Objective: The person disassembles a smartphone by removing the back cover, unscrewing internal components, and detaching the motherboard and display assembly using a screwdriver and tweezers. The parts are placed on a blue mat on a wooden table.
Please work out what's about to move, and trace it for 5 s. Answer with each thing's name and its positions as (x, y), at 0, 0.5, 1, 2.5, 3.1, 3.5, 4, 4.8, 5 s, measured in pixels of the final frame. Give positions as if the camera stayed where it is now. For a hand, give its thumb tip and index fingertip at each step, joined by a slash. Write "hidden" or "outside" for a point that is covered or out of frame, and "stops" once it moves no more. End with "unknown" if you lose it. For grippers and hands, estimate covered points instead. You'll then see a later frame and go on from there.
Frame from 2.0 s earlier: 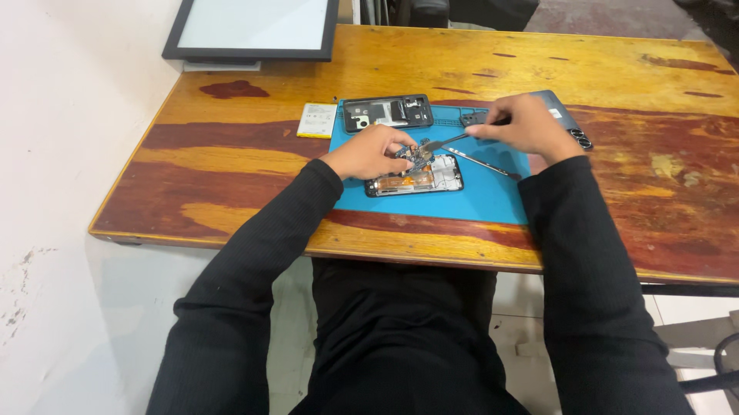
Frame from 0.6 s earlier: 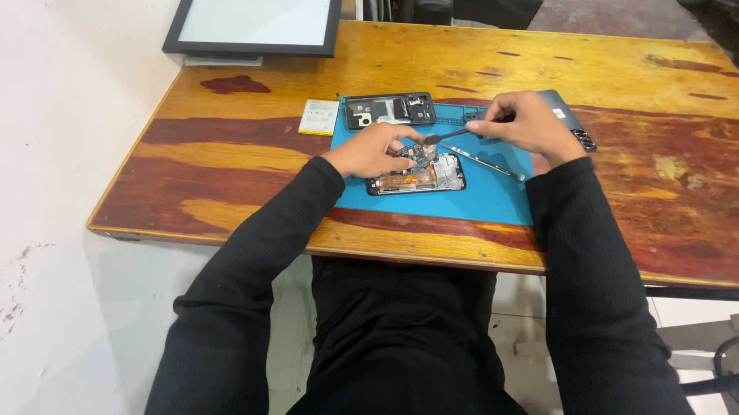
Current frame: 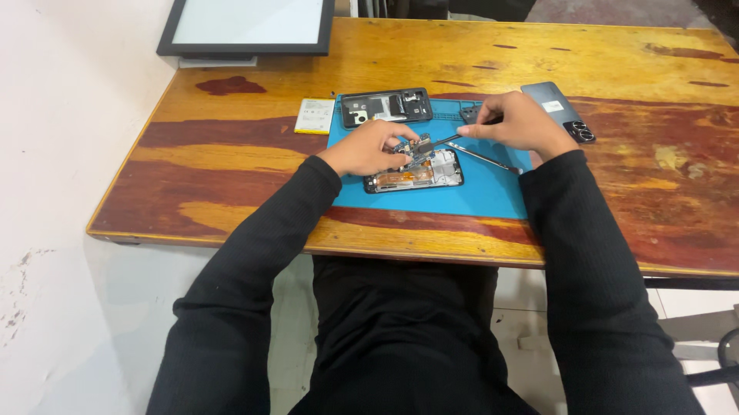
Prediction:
small black brush: (455, 136) (453, 139) (454, 135) (466, 135) (452, 144) (451, 148) (452, 150) (444, 145) (445, 149)
left hand: (408, 162)/(420, 143) (409, 162)/(418, 144) (410, 163)/(419, 144) (408, 161)/(416, 144) (411, 161)/(417, 141) (409, 162)/(416, 142) (412, 161)/(420, 140) (404, 134)/(416, 143) (406, 134)/(416, 143)
right hand: (465, 136)/(484, 134) (462, 137)/(481, 135) (463, 134)/(484, 135) (477, 135)/(494, 131) (462, 142)/(484, 138) (462, 148)/(486, 142) (461, 150)/(486, 145) (455, 145)/(478, 140) (454, 151)/(479, 145)

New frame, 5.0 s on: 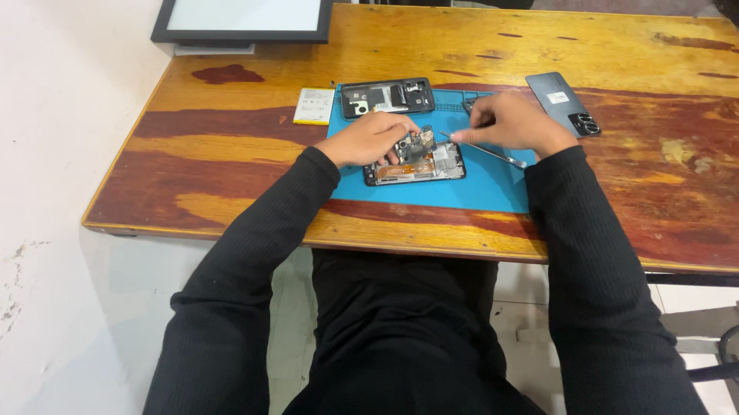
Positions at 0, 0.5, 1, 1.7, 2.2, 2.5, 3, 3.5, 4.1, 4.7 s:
phone motherboard: (416, 144) (415, 144) (415, 144) (415, 145) (414, 146) (414, 146) (421, 140) (420, 116) (388, 110) (407, 122)
small black brush: (448, 141) (449, 132) (443, 142) (444, 145) (452, 138) (433, 151) (446, 150) (452, 123) (469, 100) (454, 102)
left hand: (408, 125)/(418, 134) (407, 125)/(417, 135) (406, 124)/(418, 133) (408, 114)/(417, 132) (409, 119)/(417, 132) (409, 119)/(418, 132) (414, 135)/(417, 138) (415, 115)/(413, 115) (388, 88)/(398, 92) (401, 92)/(430, 106)
right hand: (457, 143)/(483, 136) (455, 133)/(480, 131) (450, 142)/(478, 141) (451, 146)/(480, 144) (462, 137)/(484, 127) (442, 153)/(460, 143) (456, 150)/(474, 143) (462, 131)/(481, 125) (481, 106)/(502, 105) (465, 106)/(478, 107)

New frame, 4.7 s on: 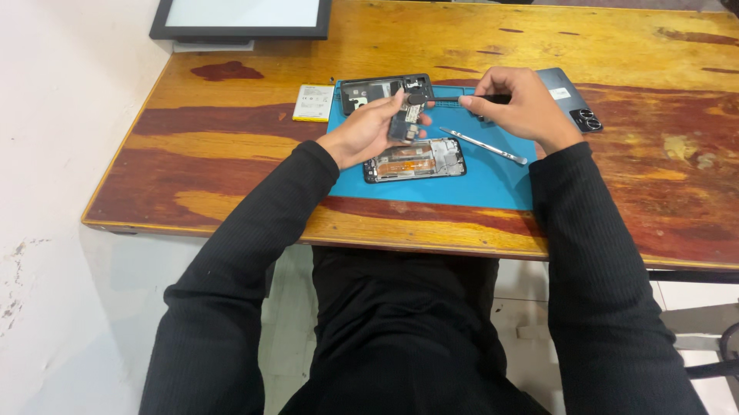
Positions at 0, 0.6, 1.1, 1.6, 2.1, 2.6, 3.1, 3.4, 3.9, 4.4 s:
phone motherboard: (406, 119) (415, 139) stops
small black brush: (454, 99) (444, 115) (450, 119) (469, 117) (460, 120) (454, 126) (444, 126) (442, 134) (441, 135) (438, 127)
left hand: (400, 89)/(430, 103) (386, 81)/(420, 97) (425, 139)/(431, 104) (422, 139)/(432, 109) (421, 157)/(430, 120) (421, 159)/(435, 127) (423, 159)/(435, 125) (418, 160)/(431, 129) (418, 111)/(433, 127) (415, 111)/(431, 125)
right hand: (465, 103)/(479, 104) (456, 113)/(476, 116) (461, 118)/(478, 124) (481, 115)/(502, 127) (475, 119)/(500, 126) (465, 127)/(485, 131) (455, 125)/(482, 129) (453, 135)/(480, 139) (455, 134)/(479, 136) (451, 128)/(479, 130)

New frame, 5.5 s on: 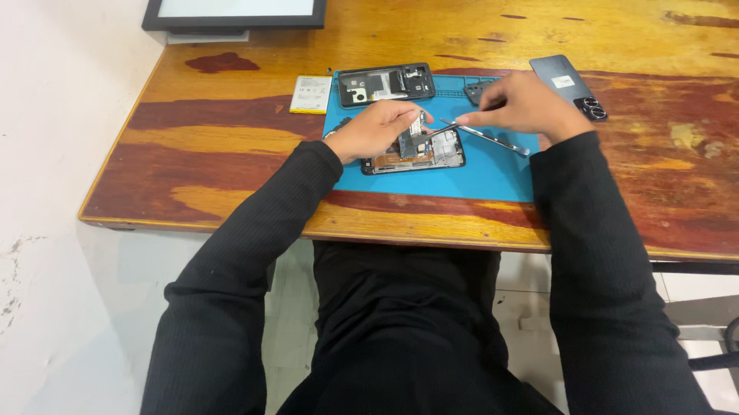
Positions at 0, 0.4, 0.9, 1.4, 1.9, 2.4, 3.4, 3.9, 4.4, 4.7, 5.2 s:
small black brush: (451, 127) (461, 126) (453, 132) (448, 135) (445, 143) (434, 144) (457, 130) (474, 120) (481, 128) (470, 124) (469, 126)
right hand: (464, 126)/(489, 125) (476, 125)/(500, 124) (466, 131)/(491, 124) (460, 134)/(488, 129) (459, 143)/(485, 135) (446, 146)/(478, 141) (472, 127)/(499, 124) (491, 116)/(519, 118) (498, 124)/(522, 119) (483, 125)/(509, 122) (482, 128)/(508, 121)

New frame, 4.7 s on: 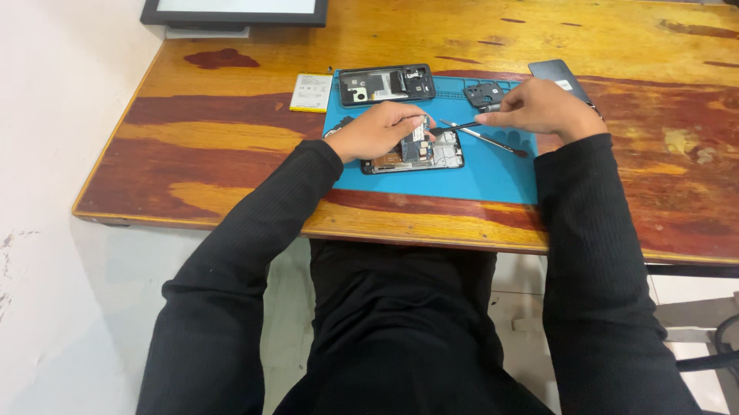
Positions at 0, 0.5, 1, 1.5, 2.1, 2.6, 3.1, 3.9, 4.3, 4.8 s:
right hand: (484, 126)/(509, 123) (482, 129)/(508, 122) (482, 126)/(499, 121) (461, 127)/(486, 125) (479, 125)/(506, 120) (481, 132)/(507, 124) (479, 113)/(498, 126) (480, 109)/(497, 113) (478, 92)/(490, 101) (475, 101)/(486, 106)

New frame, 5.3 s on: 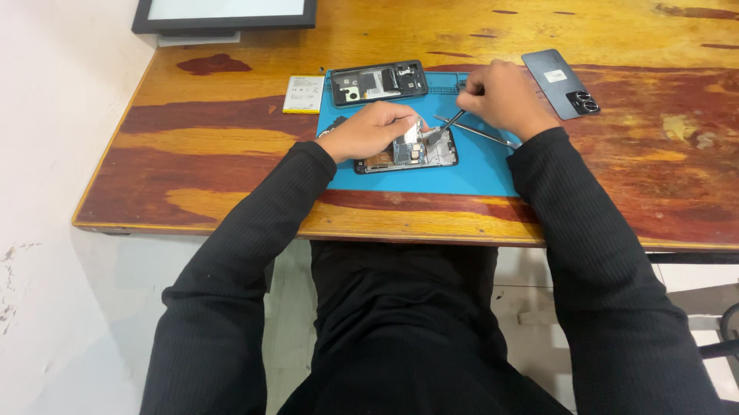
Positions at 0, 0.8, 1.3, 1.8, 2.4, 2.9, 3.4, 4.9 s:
small black brush: (458, 115) (471, 129) (476, 133) (482, 129) (473, 132) (467, 114) (467, 115) (456, 105)
right hand: (463, 97)/(474, 100) (476, 112)/(494, 113) (480, 117)/(496, 110) (485, 110)/(500, 105) (477, 112)/(490, 108) (477, 81)/(494, 82) (471, 86)/(481, 85) (466, 80)/(481, 88)

